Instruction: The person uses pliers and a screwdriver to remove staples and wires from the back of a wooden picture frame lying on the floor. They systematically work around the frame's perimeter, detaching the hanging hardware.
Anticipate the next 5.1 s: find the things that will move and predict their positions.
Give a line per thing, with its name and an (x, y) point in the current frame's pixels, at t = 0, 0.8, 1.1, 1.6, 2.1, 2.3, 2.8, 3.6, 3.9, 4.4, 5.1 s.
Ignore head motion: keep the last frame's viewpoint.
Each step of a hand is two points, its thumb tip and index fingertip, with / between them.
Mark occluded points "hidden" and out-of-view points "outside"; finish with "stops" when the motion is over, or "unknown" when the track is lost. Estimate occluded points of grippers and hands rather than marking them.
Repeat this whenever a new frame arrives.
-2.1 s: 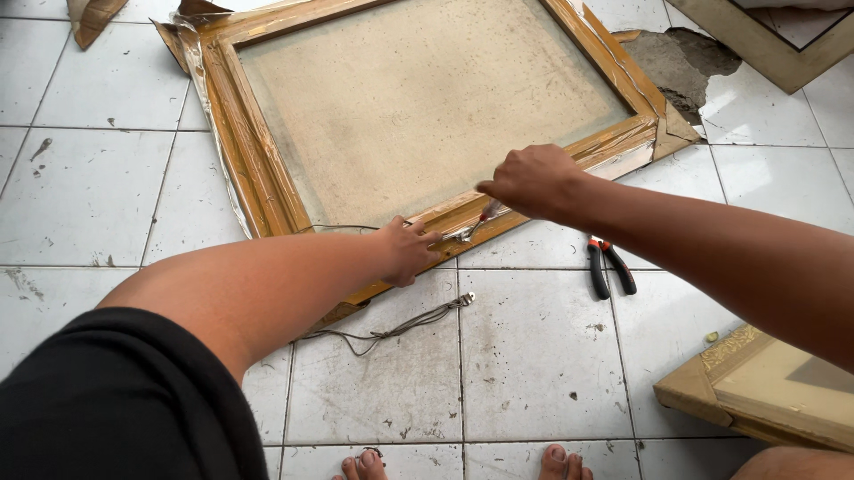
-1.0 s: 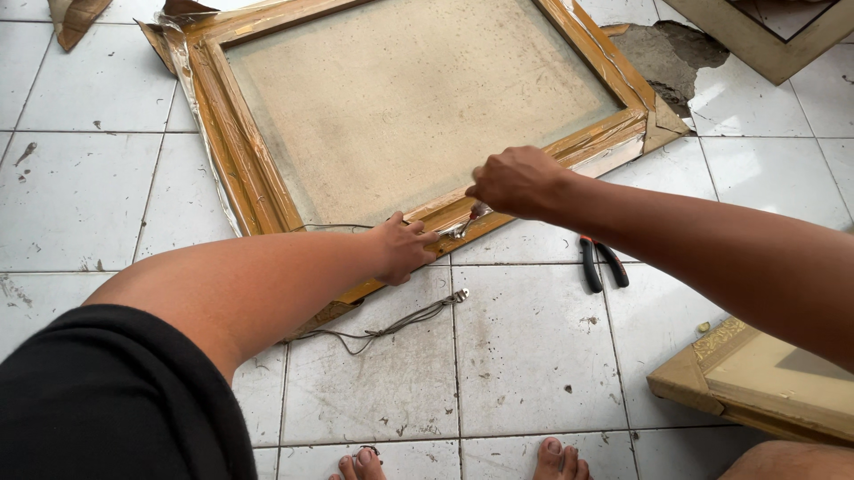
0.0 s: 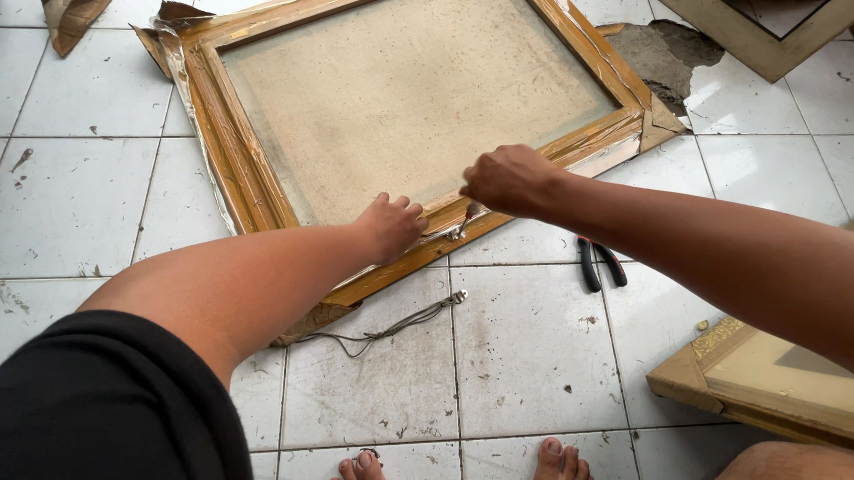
screwdriver with red collar: (471, 213) (478, 212) (479, 208) (480, 211) (493, 216) (499, 202) (455, 220) (475, 218) (482, 249) (466, 259) (532, 266)
hanging wire with metal hangers: (390, 329) (390, 328) (392, 327) (390, 327) (391, 328) (393, 328) (395, 329) (395, 328) (389, 333) (427, 370) (427, 370)
left hand: (405, 240)/(414, 226) (419, 234)/(414, 229) (443, 231)/(431, 231) (439, 223)/(430, 227) (434, 217)/(431, 222) (428, 201)/(423, 212) (430, 234)/(424, 227) (431, 211)/(426, 218) (483, 302)/(479, 296) (382, 242)/(382, 209) (468, 290)/(453, 313)
right hand: (477, 188)/(490, 192) (509, 195)/(497, 195) (487, 211)/(465, 190) (492, 208)/(473, 203) (510, 194)/(513, 218) (498, 202)/(511, 234) (455, 242)/(465, 234) (473, 234)/(482, 238) (483, 265)/(494, 271) (472, 269)/(476, 271) (523, 279)/(534, 272)

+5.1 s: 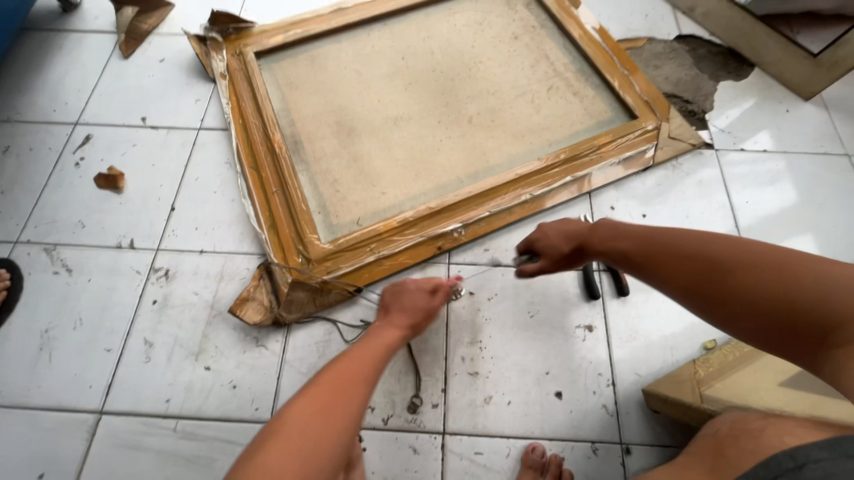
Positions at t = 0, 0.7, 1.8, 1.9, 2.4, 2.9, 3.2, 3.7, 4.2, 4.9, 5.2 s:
screwdriver with red collar: (526, 261) (479, 257) (483, 249) (484, 247) (510, 248) (529, 252) (547, 257) (545, 258) (520, 259) (515, 260) (513, 262)
left hand: (460, 280)/(447, 304) (445, 202)/(448, 204) (473, 231)/(471, 227) (473, 229)/(475, 226) (447, 258)/(416, 209) (473, 273)/(445, 222) (494, 272)/(461, 218) stops
right hand: (515, 273)/(530, 269) (466, 255)/(467, 258) (479, 259)/(482, 264) (481, 255)/(482, 263) (505, 259)/(508, 266) (524, 257)/(530, 258) (545, 261)/(545, 253) (542, 260)/(538, 248) (515, 255)/(522, 251) (503, 256)/(520, 247) (501, 258)/(518, 250)

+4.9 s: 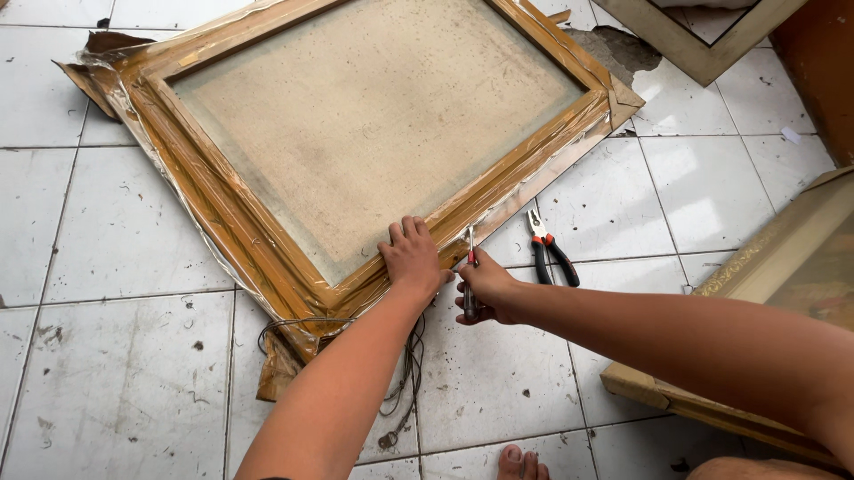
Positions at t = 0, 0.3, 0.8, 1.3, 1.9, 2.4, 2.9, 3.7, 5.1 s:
screwdriver with red collar: (471, 267) (469, 268) (482, 267) (505, 199) (461, 226) (484, 221) (503, 256) (502, 255) (498, 243)
left hand: (451, 276)/(415, 223) (453, 275)/(415, 223) (449, 276)/(415, 223) (446, 277)/(414, 223) (428, 289)/(394, 233) (431, 288)/(397, 232) (449, 271)/(419, 217) stops
right hand: (460, 265)/(474, 251) (457, 266)/(472, 254) (478, 253)/(468, 255) (478, 190)/(491, 213) (445, 240)/(458, 240) (474, 225)/(475, 226) (504, 253)/(495, 243) (496, 252)/(494, 240) (485, 220)/(492, 255)

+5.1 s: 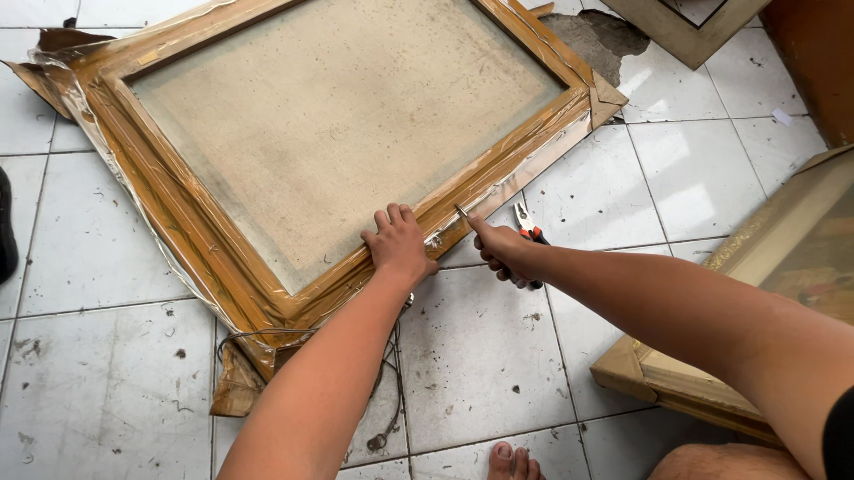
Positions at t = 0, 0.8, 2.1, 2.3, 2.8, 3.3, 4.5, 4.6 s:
plastic-wrapped wooden picture frame: (342, 131) (338, 139) (337, 140) (337, 138) (337, 138) (332, 144) stops
screwdriver with red collar: (484, 237) (515, 237) (502, 244) (507, 228) (518, 210) (545, 232) (533, 227) (520, 229)
left hand: (437, 270)/(402, 212) (449, 264)/(421, 209) (440, 261)/(418, 210) (442, 262)/(417, 208) (438, 270)/(413, 212) (470, 259)/(441, 207) stops
right hand: (471, 214)/(479, 250) (513, 235)/(508, 225) (501, 220)/(485, 244) (499, 219)/(506, 239) (498, 214)/(501, 210) (541, 233)/(533, 221) (526, 229)/(524, 221) (518, 222)/(517, 224)

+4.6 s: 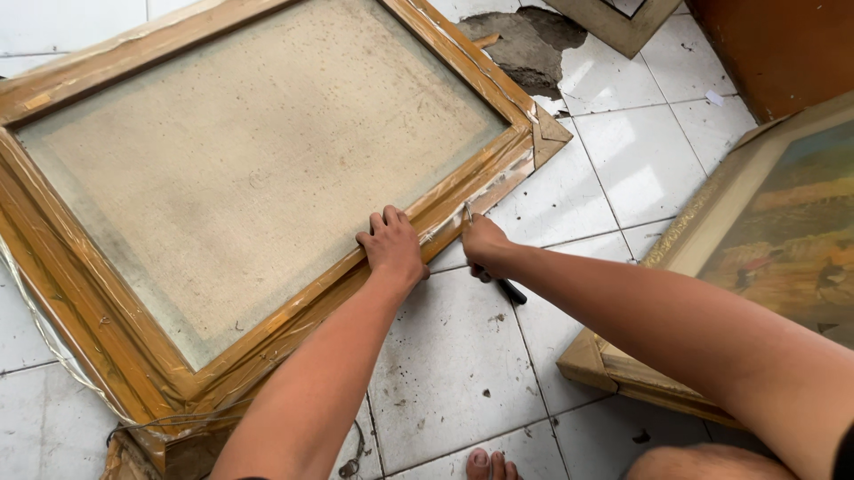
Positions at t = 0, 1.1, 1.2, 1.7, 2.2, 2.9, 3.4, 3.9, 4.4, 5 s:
screwdriver with red collar: (474, 233) (479, 237) (480, 231) (483, 229) (465, 237) (477, 233) (480, 230) (463, 233) (470, 239) (514, 231)
left hand: (424, 272)/(395, 217) (422, 273)/(394, 216) (421, 272)/(393, 216) (418, 272)/(393, 215) (417, 268)/(394, 214) (421, 270)/(393, 213) (422, 261)/(399, 209) (416, 260)/(398, 211) (422, 270)/(396, 215) (455, 272)/(414, 218)
right hand: (470, 228)/(471, 228) (476, 234)/(470, 237) (477, 228)/(474, 231) (479, 232)/(474, 235) (462, 231)/(455, 245) (475, 234)/(472, 253) (477, 237)/(477, 254) (453, 229)/(447, 233) (472, 214)/(465, 237) (507, 238)/(513, 226)

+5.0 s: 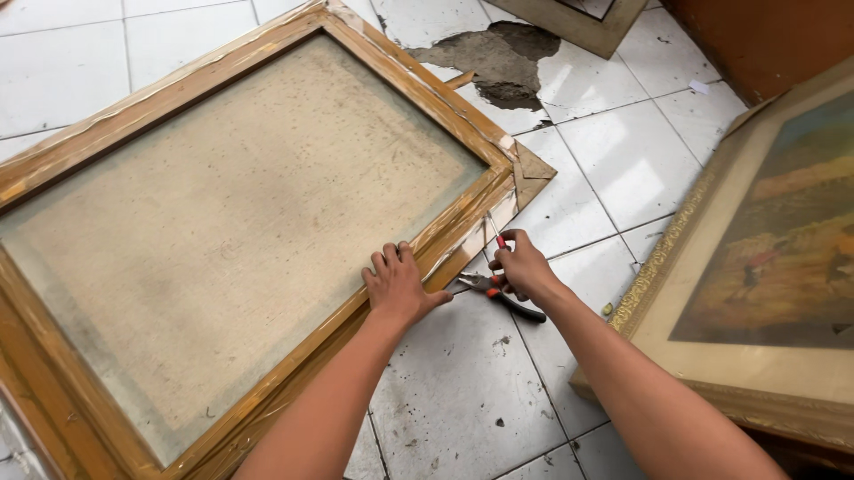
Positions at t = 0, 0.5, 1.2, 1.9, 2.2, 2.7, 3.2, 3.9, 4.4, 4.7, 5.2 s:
plastic-wrapped wooden picture frame: (240, 229) (245, 226) (245, 224) (241, 228) (242, 228) (244, 222) (201, 253) stops
screwdriver with red collar: (504, 248) (507, 244) (504, 242) (498, 244) (493, 245) (492, 245) (479, 297) (489, 279) (489, 282) (477, 284) (473, 280)
left hand: (448, 298)/(402, 248) (451, 289)/(416, 236) (449, 288)/(415, 235) (447, 288)/(412, 234) (446, 290)/(411, 235) (446, 283)/(411, 233) (375, 349)/(346, 284) (431, 307)/(396, 255) stops
right hand: (498, 257)/(503, 243) (506, 251)/(500, 236) (504, 250)/(498, 235) (496, 255)/(495, 234) (494, 252)/(494, 233) (503, 232)/(495, 254) (474, 306)/(473, 300) (486, 291)/(481, 271) (490, 289)/(483, 273) (472, 293)/(468, 271) (473, 271)/(468, 261)

